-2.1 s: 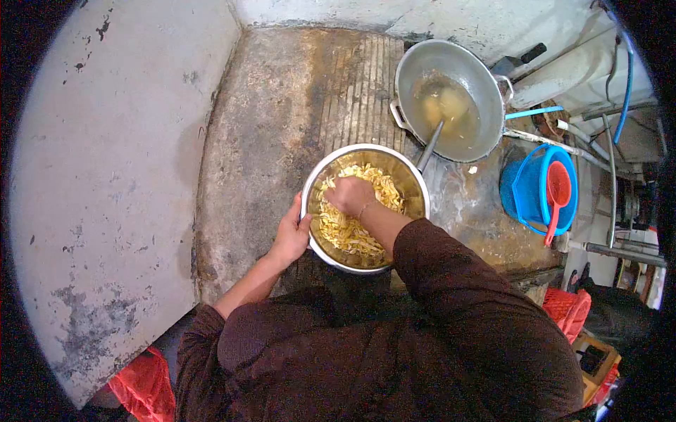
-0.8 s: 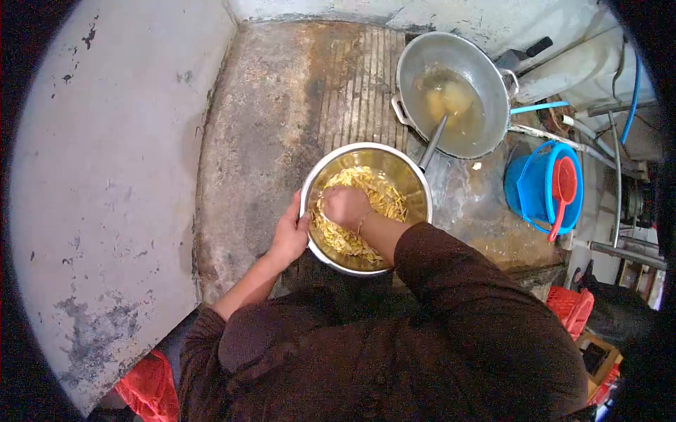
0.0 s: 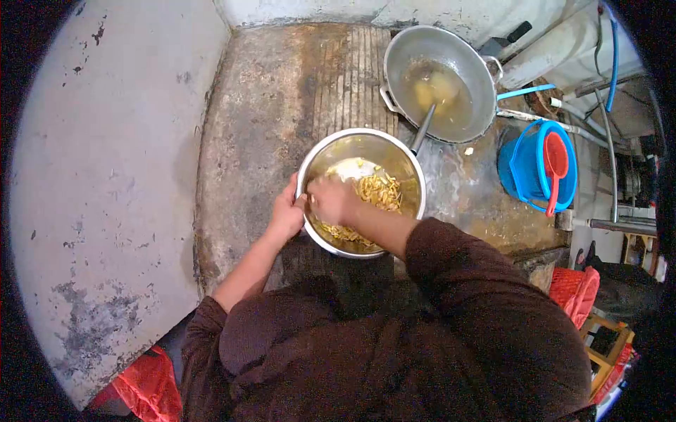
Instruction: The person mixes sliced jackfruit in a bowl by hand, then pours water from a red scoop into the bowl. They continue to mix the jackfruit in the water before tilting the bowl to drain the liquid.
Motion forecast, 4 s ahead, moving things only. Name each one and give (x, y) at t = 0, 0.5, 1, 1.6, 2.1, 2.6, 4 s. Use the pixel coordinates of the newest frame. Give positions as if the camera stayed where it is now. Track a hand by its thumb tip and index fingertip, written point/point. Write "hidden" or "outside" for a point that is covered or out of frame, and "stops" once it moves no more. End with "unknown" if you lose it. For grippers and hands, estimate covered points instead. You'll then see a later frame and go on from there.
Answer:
sliced yellow jackfruit: (359, 203) (355, 198) (355, 198) (344, 198) (347, 199) (350, 199) (341, 201)
left hand: (305, 195)/(301, 172) (306, 198)/(299, 177) (306, 195)/(298, 174) (304, 194)/(296, 171) (306, 195)/(302, 172) (307, 193)/(296, 171) (271, 202)/(286, 198)
right hand: (316, 201)/(316, 192) (335, 190)/(335, 181) (360, 191)/(376, 175) (359, 169)/(369, 167) (340, 231)/(327, 212) (331, 192)/(336, 175) (351, 185)/(351, 184)

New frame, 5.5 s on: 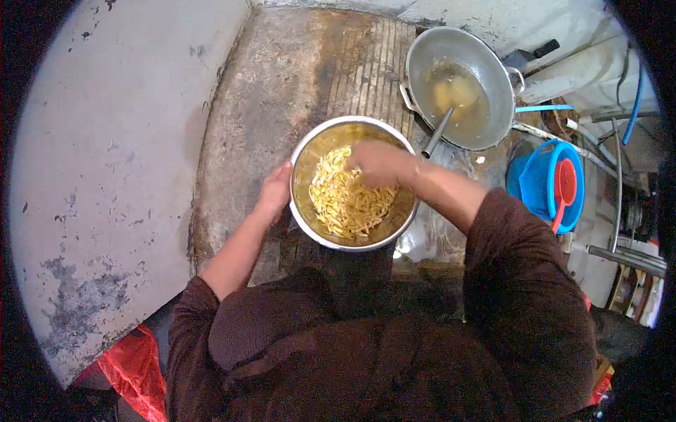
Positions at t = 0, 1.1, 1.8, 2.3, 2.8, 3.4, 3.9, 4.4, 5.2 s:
left hand: (287, 164)/(297, 166) (272, 171)/(303, 182) (296, 169)/(291, 158) (303, 181)/(294, 157) (303, 186)/(295, 162) (305, 191)/(301, 166) (303, 187)/(299, 162) (305, 190)/(296, 162) (309, 188)/(303, 166)
right hand: (363, 175)/(356, 173) (358, 224)/(369, 229) (321, 212)/(317, 195) (351, 196)/(338, 180) (317, 179)/(337, 175) (359, 166)/(370, 169) (316, 205)/(315, 188) (346, 191)/(340, 181) (316, 166)/(324, 168)

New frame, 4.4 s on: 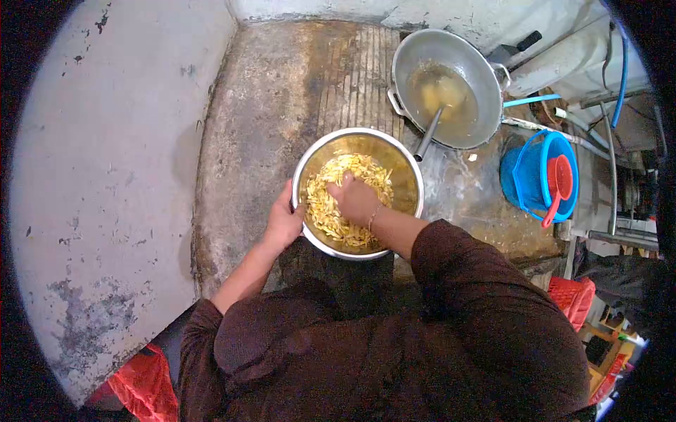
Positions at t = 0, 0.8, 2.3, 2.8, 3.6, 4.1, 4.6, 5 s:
left hand: (302, 202)/(292, 174) (307, 200)/(299, 178) (302, 196)/(296, 175) (303, 197)/(297, 178) (302, 196)/(296, 179) (303, 199)/(301, 184) (301, 196)/(296, 177) (305, 200)/(301, 182)
right hand: (343, 199)/(335, 190) (311, 177)/(319, 178) (334, 159)/(349, 162) (349, 228)/(337, 219) (352, 181)/(371, 180) (374, 203)/(368, 182) (312, 219)/(315, 207) (349, 212)/(337, 201)

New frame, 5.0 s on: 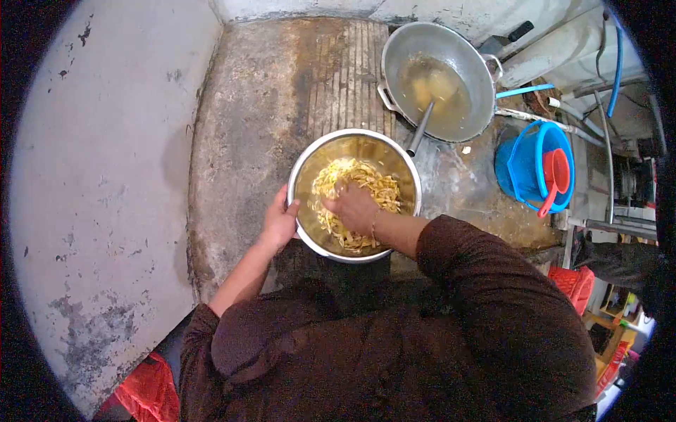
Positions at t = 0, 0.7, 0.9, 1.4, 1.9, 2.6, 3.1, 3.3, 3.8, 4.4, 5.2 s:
stainless steel bowl: (354, 196) (350, 195) (348, 201) (354, 206) (346, 201) (366, 200) (375, 180) (366, 193) (360, 210) (358, 207) (360, 204)
sliced yellow jackfruit: (353, 200) (349, 200) (344, 207) (351, 209) (352, 212) (356, 204) (360, 190) (356, 208) (349, 221) (344, 214) (346, 214)
left hand: (297, 201)/(293, 183) (299, 213)/(287, 201) (296, 207)/(280, 202) (325, 225)/(330, 201) (309, 205)/(302, 201) (327, 238)/(328, 222) (337, 228)/(336, 213) (330, 237)/(331, 224) (316, 236)/(321, 229) (303, 216)/(289, 188) (302, 204)/(290, 179)
right hand: (343, 211)/(331, 200) (361, 187)/(372, 185) (353, 211)/(360, 209) (357, 214)/(347, 214) (371, 214)/(370, 212) (355, 235)/(363, 229) (366, 193)/(388, 166) (361, 223)/(357, 191) (337, 195)/(349, 176) (353, 222)/(351, 200) (318, 199)/(327, 167)

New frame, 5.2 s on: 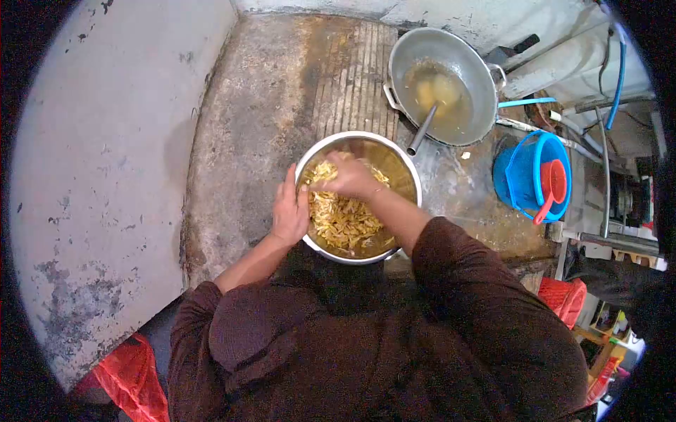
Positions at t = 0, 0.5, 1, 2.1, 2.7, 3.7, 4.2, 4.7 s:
right hand: (317, 188)/(328, 158) (332, 221)/(315, 206) (323, 190)/(326, 178) (337, 216)/(332, 203) (327, 198)/(331, 187) (318, 182)/(322, 180) (344, 197)/(353, 195) (365, 205)/(367, 204)

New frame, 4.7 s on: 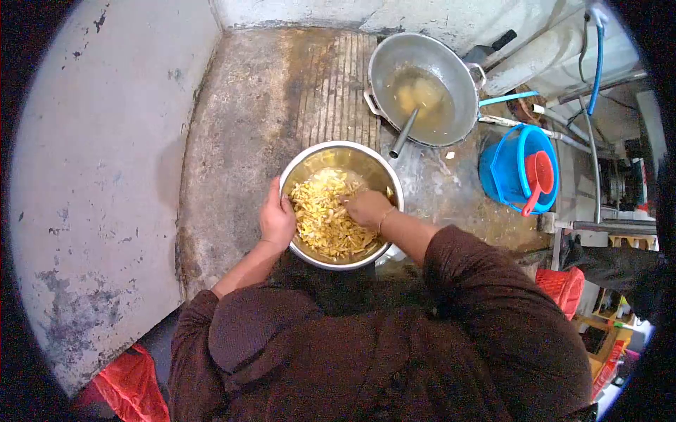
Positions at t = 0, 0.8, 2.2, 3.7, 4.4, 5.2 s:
stainless steel bowl: (341, 205) (342, 203) (342, 199) (337, 194) (328, 199) (334, 199)
left hand: (285, 197)/(277, 177) (286, 195)/(281, 174) (285, 191)/(279, 168) (277, 173)/(259, 157) (290, 140)/(297, 153) (277, 173)/(280, 188)
right hand: (351, 210)/(353, 209) (300, 196)/(307, 186) (293, 197)/(303, 190) (348, 178)/(357, 172) (343, 171)/(350, 172) (348, 192)/(351, 191)

